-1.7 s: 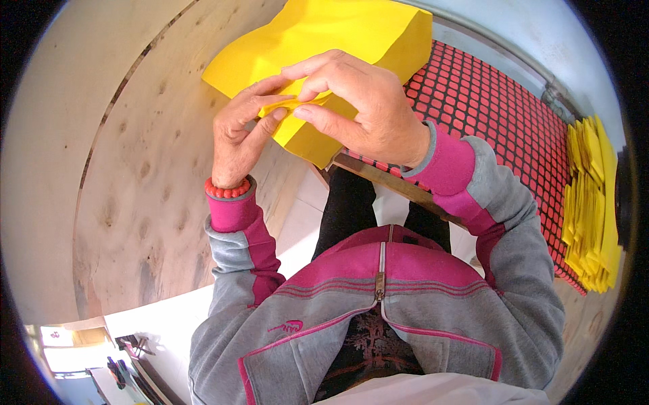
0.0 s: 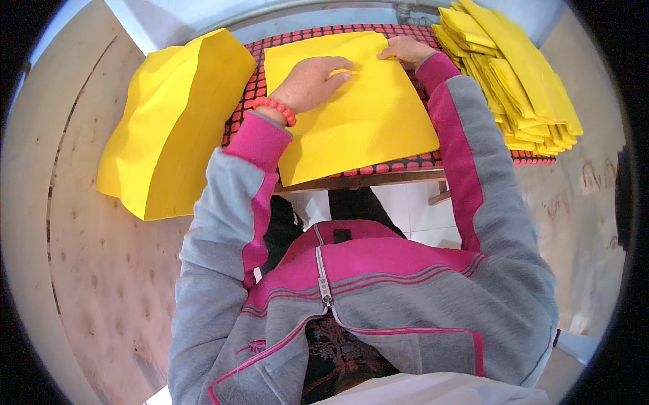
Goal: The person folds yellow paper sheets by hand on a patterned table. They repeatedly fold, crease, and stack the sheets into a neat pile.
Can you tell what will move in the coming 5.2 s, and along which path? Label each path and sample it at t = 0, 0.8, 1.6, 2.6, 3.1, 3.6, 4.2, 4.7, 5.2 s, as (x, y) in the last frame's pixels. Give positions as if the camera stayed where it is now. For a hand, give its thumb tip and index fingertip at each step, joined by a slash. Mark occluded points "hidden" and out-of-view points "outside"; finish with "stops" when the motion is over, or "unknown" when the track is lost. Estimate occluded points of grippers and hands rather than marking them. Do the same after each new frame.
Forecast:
yellow paper sheets: (350, 106) (351, 111) (356, 112) (358, 107) (359, 114) (362, 111) (363, 113) (366, 105) (370, 102)
left hand: (349, 79)/(350, 68) (357, 103)/(359, 74) (361, 97)/(358, 69) (364, 110)/(349, 68) (352, 109)/(342, 73) (351, 107)/(341, 71) (359, 117)/(355, 75) (357, 118)/(354, 79) (351, 115)/(345, 77)
right hand: (374, 53)/(377, 57) (362, 44)/(368, 33) (386, 53)/(396, 60) (386, 53)/(390, 62) (377, 55)/(379, 50) (370, 38)/(372, 35) (387, 56)/(387, 51) (380, 42)/(391, 49) (388, 51)/(392, 54)

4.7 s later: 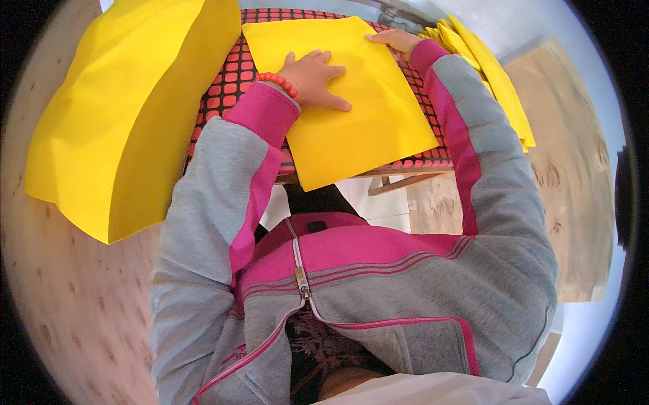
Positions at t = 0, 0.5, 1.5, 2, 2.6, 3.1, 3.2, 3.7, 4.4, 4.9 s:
yellow paper sheets: (343, 97) (348, 95) (353, 94) (352, 93) (350, 95) (352, 89) (354, 78) (338, 65) (354, 107) (347, 101)
left hand: (344, 110)/(341, 70) (338, 107)/(331, 66) (348, 116)/(343, 76) (343, 107)/(333, 72) (339, 106)/(330, 67) (331, 101)/(320, 65) (329, 94)/(318, 60) (348, 122)/(332, 78) (326, 147)/(324, 145) (296, 151)/(305, 142)
right hand: (365, 38)/(373, 47) (373, 48)/(373, 52) (378, 44)/(378, 48) (377, 38)/(382, 44) (380, 42)/(376, 47) (381, 45)/(382, 45) (385, 43)/(384, 43) (398, 67)/(392, 63) (394, 158)/(385, 160) (393, 152)/(388, 132)

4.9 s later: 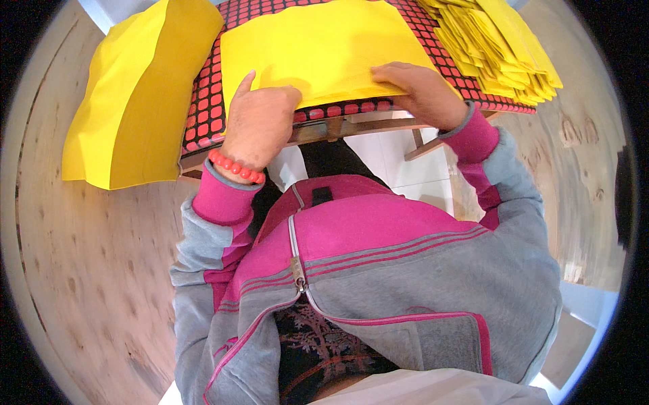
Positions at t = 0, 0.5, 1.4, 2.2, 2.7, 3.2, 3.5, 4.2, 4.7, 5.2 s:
yellow paper sheets: (322, 53) (319, 46) (322, 45) (313, 49) (318, 54) (311, 53) (320, 46) (323, 48) (326, 40) (319, 46)
left hand: (280, 108)/(290, 99) (234, 87)/(239, 81) (225, 81)/(220, 75) (223, 90)/(217, 73) (256, 76)/(253, 52) (378, 108)/(365, 62) (372, 112)/(360, 66) (294, 121)/(273, 71) (344, 114)/(332, 62) (280, 112)/(271, 72)
right hand: (389, 97)/(376, 76) (417, 57)/(413, 51) (409, 41)/(416, 24) (412, 43)/(412, 26) (415, 44)/(410, 27) (416, 45)/(413, 32) (426, 46)/(427, 33) (390, 99)/(406, 60) (345, 99)/(348, 69) (412, 85)/(424, 59)

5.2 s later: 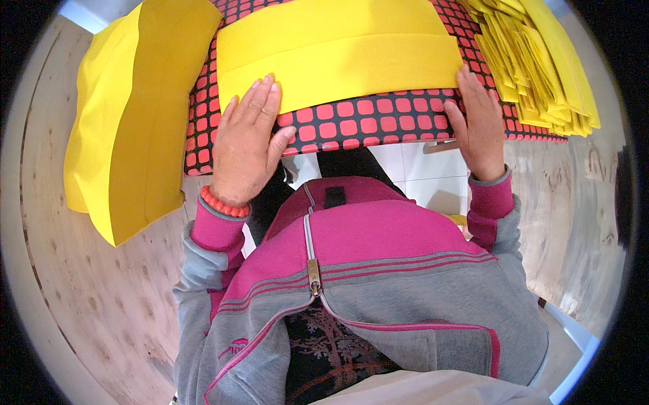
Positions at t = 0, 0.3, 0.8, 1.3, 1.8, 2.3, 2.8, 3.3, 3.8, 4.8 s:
yellow paper sheets: (337, 51) (339, 45) (374, 27) (355, 87) (325, 116) (353, 100) (365, 85) (353, 87) (350, 68) (344, 64)
left hand: (289, 130)/(278, 83) (265, 110)/(278, 79) (257, 80)/(265, 52) (348, 133)/(367, 131) (277, 176)/(294, 146) (264, 89)/(278, 73) (326, 139)/(316, 97) (304, 139)/(308, 109) (246, 134)/(249, 123) (231, 104)/(219, 92)
right hand: (444, 103)/(461, 73) (415, 97)/(430, 58) (461, 82)/(464, 79) (367, 179)/(372, 170) (421, 126)/(426, 80) (376, 141)/(371, 131) (344, 129)/(344, 120) (362, 131)/(350, 113) (467, 92)/(459, 75) (450, 52)/(459, 56)

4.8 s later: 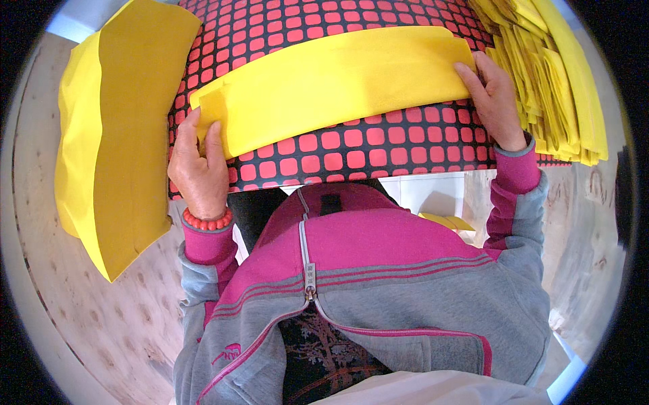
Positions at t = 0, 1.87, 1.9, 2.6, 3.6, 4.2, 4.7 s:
yellow paper sheets: (335, 81) (343, 82) (344, 82) (347, 85) (320, 88) (313, 90) (327, 84)
left hand: (212, 125)/(199, 112) (377, 133)/(369, 74) (376, 131)/(368, 72) (372, 120)/(372, 75) (387, 130)/(379, 79) (302, 160)/(278, 131) (279, 135)/(258, 120)
right hand: (457, 67)/(467, 71) (440, 86)/(450, 52) (427, 93)/(434, 56) (423, 111)/(439, 88) (396, 71)/(386, 38) (381, 95)/(374, 46) (379, 96)/(370, 44)

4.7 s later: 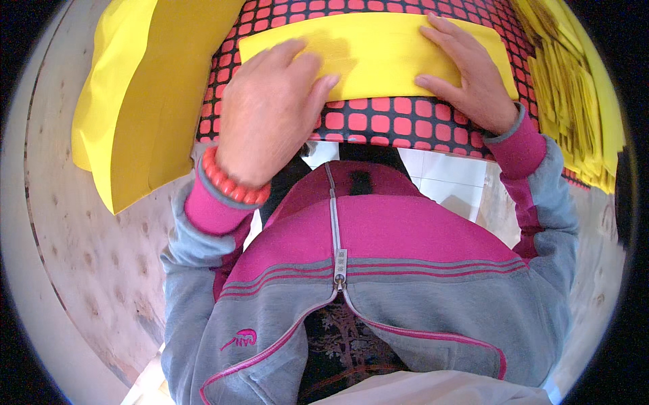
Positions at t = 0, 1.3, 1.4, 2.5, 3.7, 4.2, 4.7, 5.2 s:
yellow paper sheets: (380, 56) (394, 55) (393, 53) (371, 46) (389, 56) (400, 51) (390, 51) (390, 49)
left hand: (332, 89)/(313, 71) (396, 81)/(388, 30) (395, 83)/(390, 33) (476, 82)/(460, 33) (302, 63)/(281, 29) (299, 62)/(282, 29) (342, 51)/(330, 15) (274, 81)/(255, 45)
right hand: (428, 77)/(426, 28) (423, 74)/(425, 47) (370, 48)/(371, 16) (483, 50)/(481, 26) (391, 51)/(386, 20) (492, 42)/(493, 24) (359, 35)/(356, 12) (490, 46)/(492, 30)

